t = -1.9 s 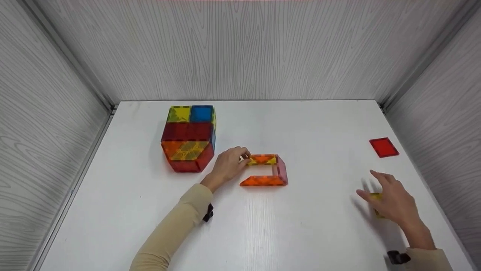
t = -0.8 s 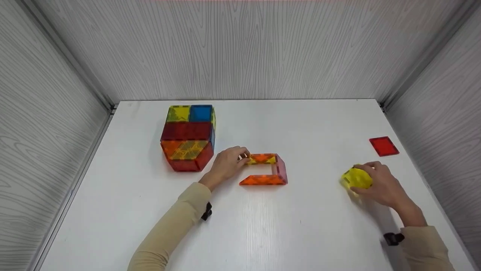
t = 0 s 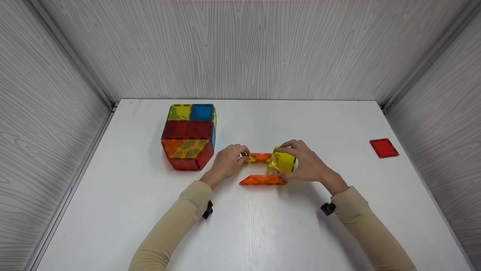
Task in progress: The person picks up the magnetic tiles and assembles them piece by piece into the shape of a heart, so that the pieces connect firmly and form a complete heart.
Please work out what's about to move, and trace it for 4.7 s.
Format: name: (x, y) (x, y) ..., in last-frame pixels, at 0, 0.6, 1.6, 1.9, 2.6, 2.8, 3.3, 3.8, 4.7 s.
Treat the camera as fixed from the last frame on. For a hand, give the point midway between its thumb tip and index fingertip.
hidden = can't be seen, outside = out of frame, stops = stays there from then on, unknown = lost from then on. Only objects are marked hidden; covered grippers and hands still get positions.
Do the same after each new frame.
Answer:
yellow square magnetic tile: (283, 161) (265, 166) (261, 164) stops
red square magnetic tile: (384, 148) (384, 148) (384, 148) (384, 148) (384, 148) (384, 148) (381, 148) (350, 147) (282, 162)
left hand: (247, 154) (246, 153) (243, 154) (243, 154) (243, 155) (243, 154) (243, 155) (243, 154) (268, 160)
right hand: (275, 159) (259, 163) (269, 157) (311, 148) (375, 143) (380, 146) (376, 149) (348, 149) (284, 164)

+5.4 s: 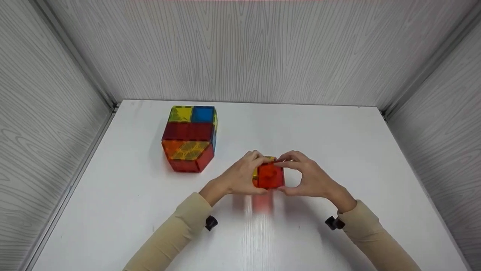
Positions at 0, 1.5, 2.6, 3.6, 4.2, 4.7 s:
yellow square magnetic tile: (261, 163) (263, 165) (266, 172) (269, 178) (272, 175) hidden
red square magnetic tile: (271, 176) (243, 171) (245, 174) (251, 180) (253, 182) (252, 177)
small orange and yellow trapezoid tile assembly: (261, 174) (261, 171) (262, 173) (260, 168) (260, 167) (257, 161)
left hand: (267, 171) (242, 169) (247, 159) (249, 165) (214, 147) (173, 128)
right hand: (273, 173) (273, 163) (274, 168) (276, 159) (264, 167) (261, 160)

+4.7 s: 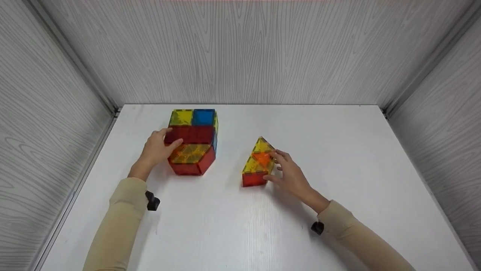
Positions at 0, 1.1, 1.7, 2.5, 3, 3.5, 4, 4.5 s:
red square magnetic tile: (254, 179) (261, 163) (260, 154) (270, 152) (271, 149) (273, 144) hidden hidden
small orange and yellow trapezoid tile assembly: (259, 163) (262, 148) (261, 138) (265, 135) (265, 134) (262, 131) (255, 129) (252, 127)
large multicolored magnetic tile assembly: (192, 142) (211, 146) (225, 147) (236, 154) (237, 154) (239, 156) (241, 158) (244, 159)
left hand: (174, 132) (197, 141) (212, 142) (226, 156) (215, 131) (215, 139) (211, 147) (216, 150)
right hand: (263, 161) (267, 145) (266, 136) (271, 136) (251, 165) (261, 162) (265, 169) (268, 170)

